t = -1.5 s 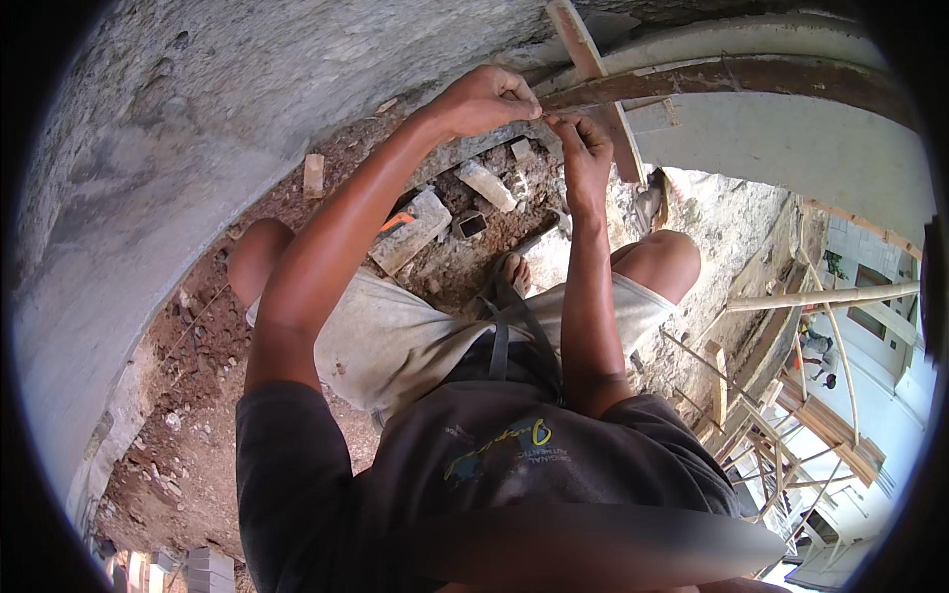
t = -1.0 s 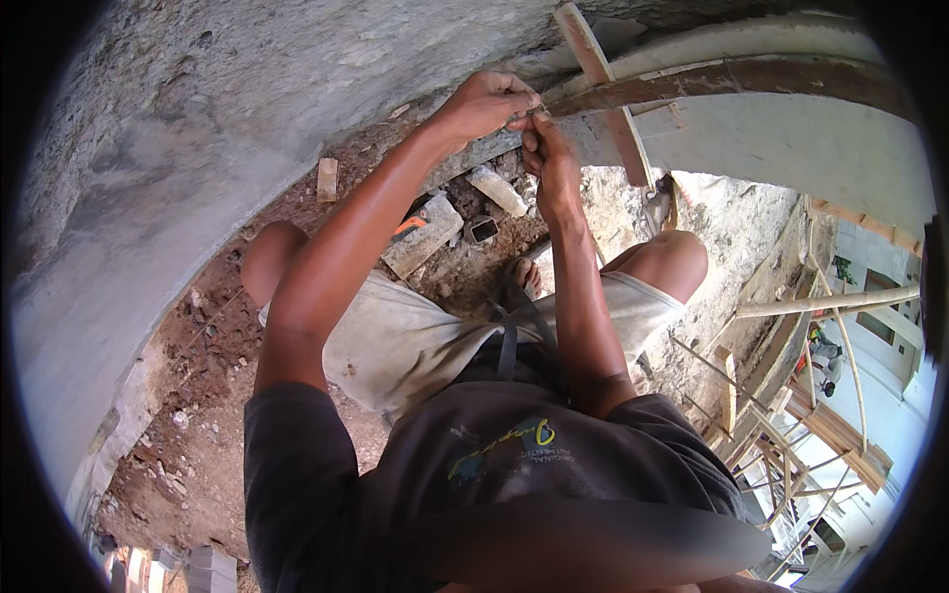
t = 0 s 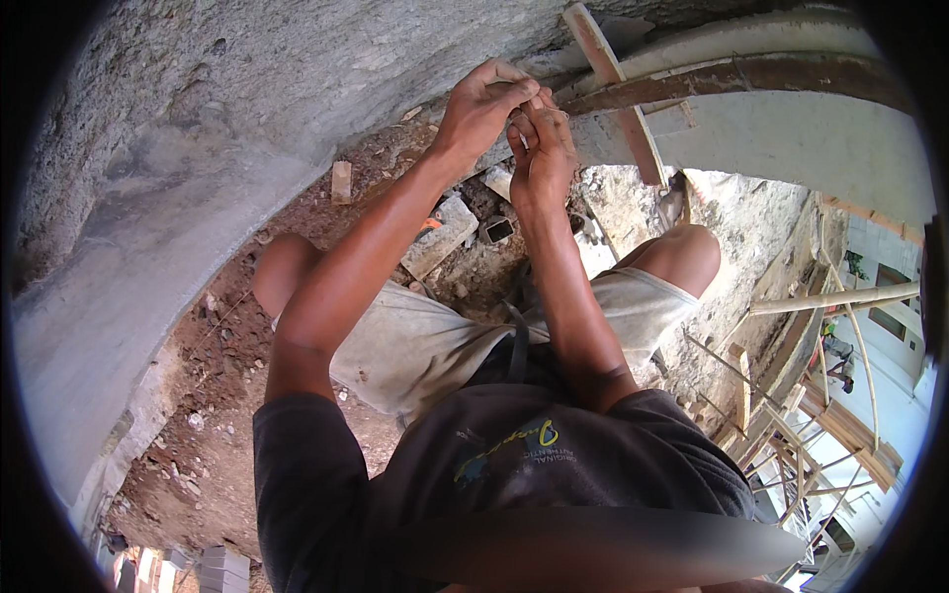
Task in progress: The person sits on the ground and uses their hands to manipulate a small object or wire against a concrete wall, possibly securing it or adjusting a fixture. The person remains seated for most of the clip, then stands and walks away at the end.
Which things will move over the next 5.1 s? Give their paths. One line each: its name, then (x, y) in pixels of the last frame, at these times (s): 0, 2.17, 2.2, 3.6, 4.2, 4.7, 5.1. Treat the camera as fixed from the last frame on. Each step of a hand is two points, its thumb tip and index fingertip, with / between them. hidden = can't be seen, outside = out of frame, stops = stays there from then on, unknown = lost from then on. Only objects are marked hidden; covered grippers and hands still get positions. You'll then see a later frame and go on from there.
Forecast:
thin piece of wire: (529, 101) (508, 117) (506, 114) (515, 117) (512, 122) (506, 123) (512, 108)
left hand: (532, 85)/(528, 89) (491, 121)/(488, 113) (490, 121)/(486, 114) (507, 107)/(500, 104) (505, 110)/(500, 103) (498, 107)/(501, 97) (501, 113)/(502, 99)
right hand: (537, 107)/(535, 96) (517, 132)/(517, 109) (518, 134)/(522, 107) (528, 109)/(513, 108) (521, 111)/(509, 110) (518, 117)/(500, 115) (522, 112)/(510, 105)

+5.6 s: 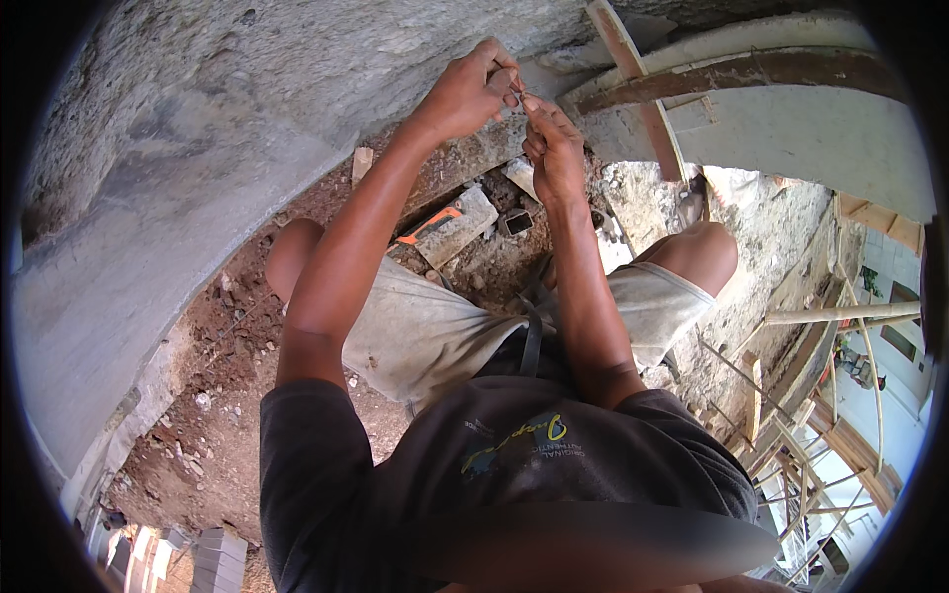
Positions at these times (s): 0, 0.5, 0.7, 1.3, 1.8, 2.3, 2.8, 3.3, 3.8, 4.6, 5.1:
thin piece of wire: (520, 93) (510, 100) (511, 98) (522, 84) (510, 93) (514, 120) (508, 89) (498, 98) (495, 102) (500, 106) (507, 98)
left hand: (514, 75)/(510, 75) (517, 69)/(524, 68) (514, 67)/(522, 66) (512, 60)/(520, 54) (518, 78)/(525, 72) (513, 93)/(527, 96) (508, 72)/(503, 76) (506, 73)/(505, 77) (508, 78)/(505, 83) stops
right hand: (533, 105)/(525, 99) (527, 104)/(521, 102) (527, 109)/(523, 107) (538, 102)/(551, 106) (512, 108)/(518, 100) (499, 132)/(506, 112) (516, 103)/(522, 101) (497, 99)/(513, 85) (503, 103)/(505, 102) (513, 108)/(509, 108) (521, 102)/(517, 103)

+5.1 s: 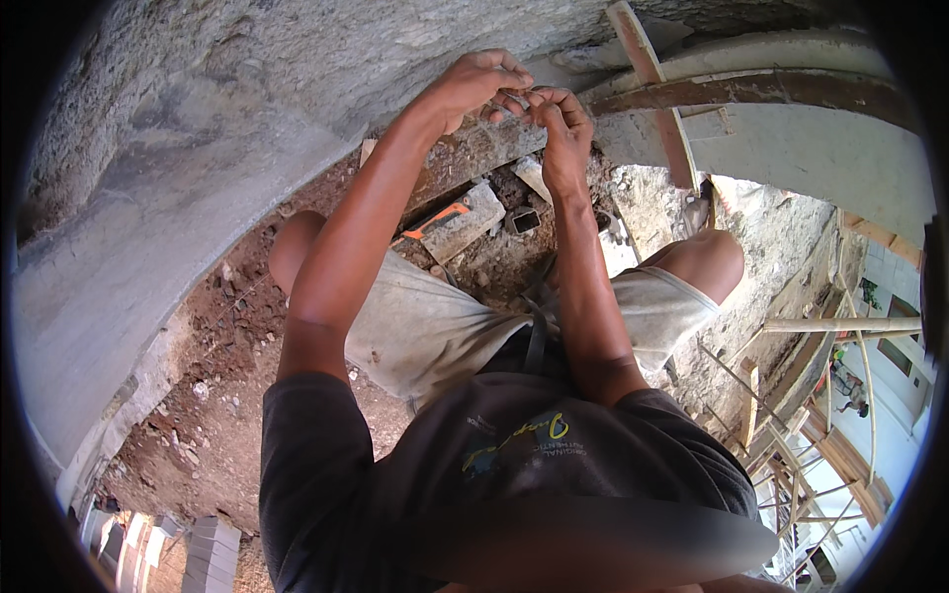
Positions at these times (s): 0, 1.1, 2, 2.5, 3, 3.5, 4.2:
thin piece of wire: (522, 96) (531, 98) (540, 96) (514, 98) (542, 86) stops
right hand: (536, 101)/(532, 102) (544, 108)/(540, 105) (554, 97)/(549, 92) (529, 107)/(524, 102) (551, 92)/(545, 85) (555, 93)/(541, 82) (554, 90)/(546, 94)

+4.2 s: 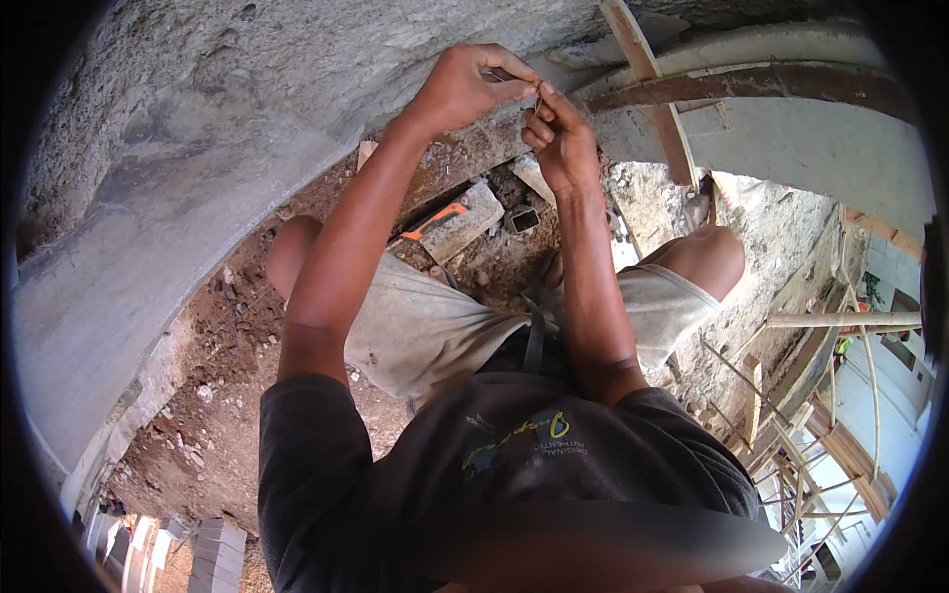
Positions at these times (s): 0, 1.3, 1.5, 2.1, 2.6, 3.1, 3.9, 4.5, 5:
thin piece of wire: (538, 90) (531, 81) (523, 75) (517, 74) (530, 87) (534, 100) (521, 101) (529, 89) (526, 81)
left hand: (531, 87)/(532, 79) (500, 61)/(499, 57) (501, 50)/(507, 46) (509, 46)/(517, 39) (504, 49)/(506, 41) (535, 93)/(527, 98) (517, 87)/(509, 94) (525, 78)/(522, 72) (498, 68)/(496, 58)
right hand: (549, 87)/(540, 92) (549, 95)/(546, 95) (547, 96)/(545, 93) (542, 89)/(531, 82) (553, 92)/(540, 90) (543, 105)/(536, 107) (526, 109)/(524, 110) (535, 97)/(535, 95) (551, 99)/(551, 97)

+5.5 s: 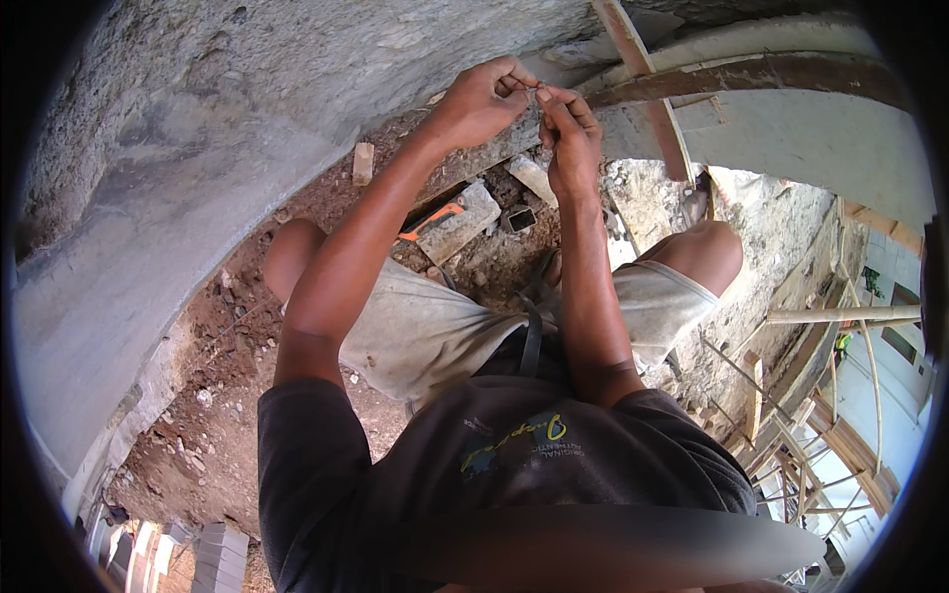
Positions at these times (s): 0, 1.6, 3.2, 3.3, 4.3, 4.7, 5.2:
thin piece of wire: (537, 89) (532, 97) (535, 89) (536, 89) (527, 84) (515, 76) (501, 82)
left hand: (526, 97)/(529, 85) (522, 88)/(533, 82) (527, 92)/(536, 74) (526, 92)/(537, 73) (513, 78)/(522, 69) (509, 79)/(522, 71) (495, 68)/(501, 57)
right hand: (545, 96)/(542, 91) (544, 100)/(536, 102) (542, 95)/(543, 81) (541, 94)/(542, 81) (528, 96)/(536, 89) (475, 117)/(501, 96) (503, 109)/(507, 97)

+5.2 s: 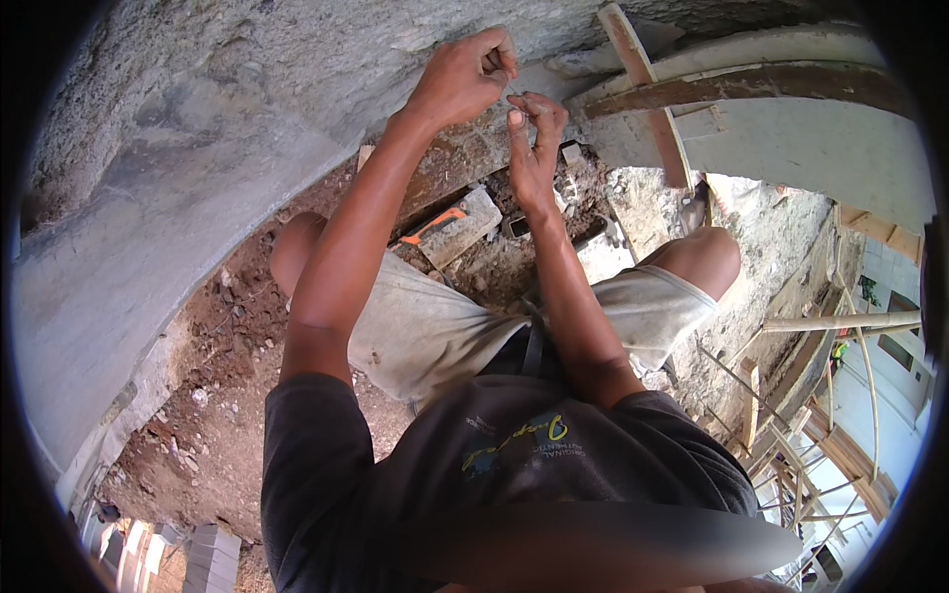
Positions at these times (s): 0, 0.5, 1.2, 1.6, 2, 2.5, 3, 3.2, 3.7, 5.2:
thin piece of wire: (507, 89) (538, 101) (537, 105) (528, 111) (527, 107) (537, 115) (532, 117) (532, 120) (539, 114) (530, 110)
left hand: (501, 75)/(508, 65) (521, 89)/(512, 76) (523, 102)/(530, 95) (513, 111)/(518, 104) (519, 107)/(522, 101) (526, 111)/(521, 108) (523, 113)/(522, 112) (525, 116)/(521, 115) (528, 116)/(527, 114) (530, 102)/(533, 96)
right hand: (508, 115)/(512, 104) (560, 101)/(542, 107) (535, 112)/(545, 99) (528, 119)/(537, 99) (534, 120)/(540, 101) (539, 125)/(543, 107) (541, 120)/(544, 109) (545, 124)/(545, 115) (551, 114)/(542, 114) (536, 130)/(534, 120)

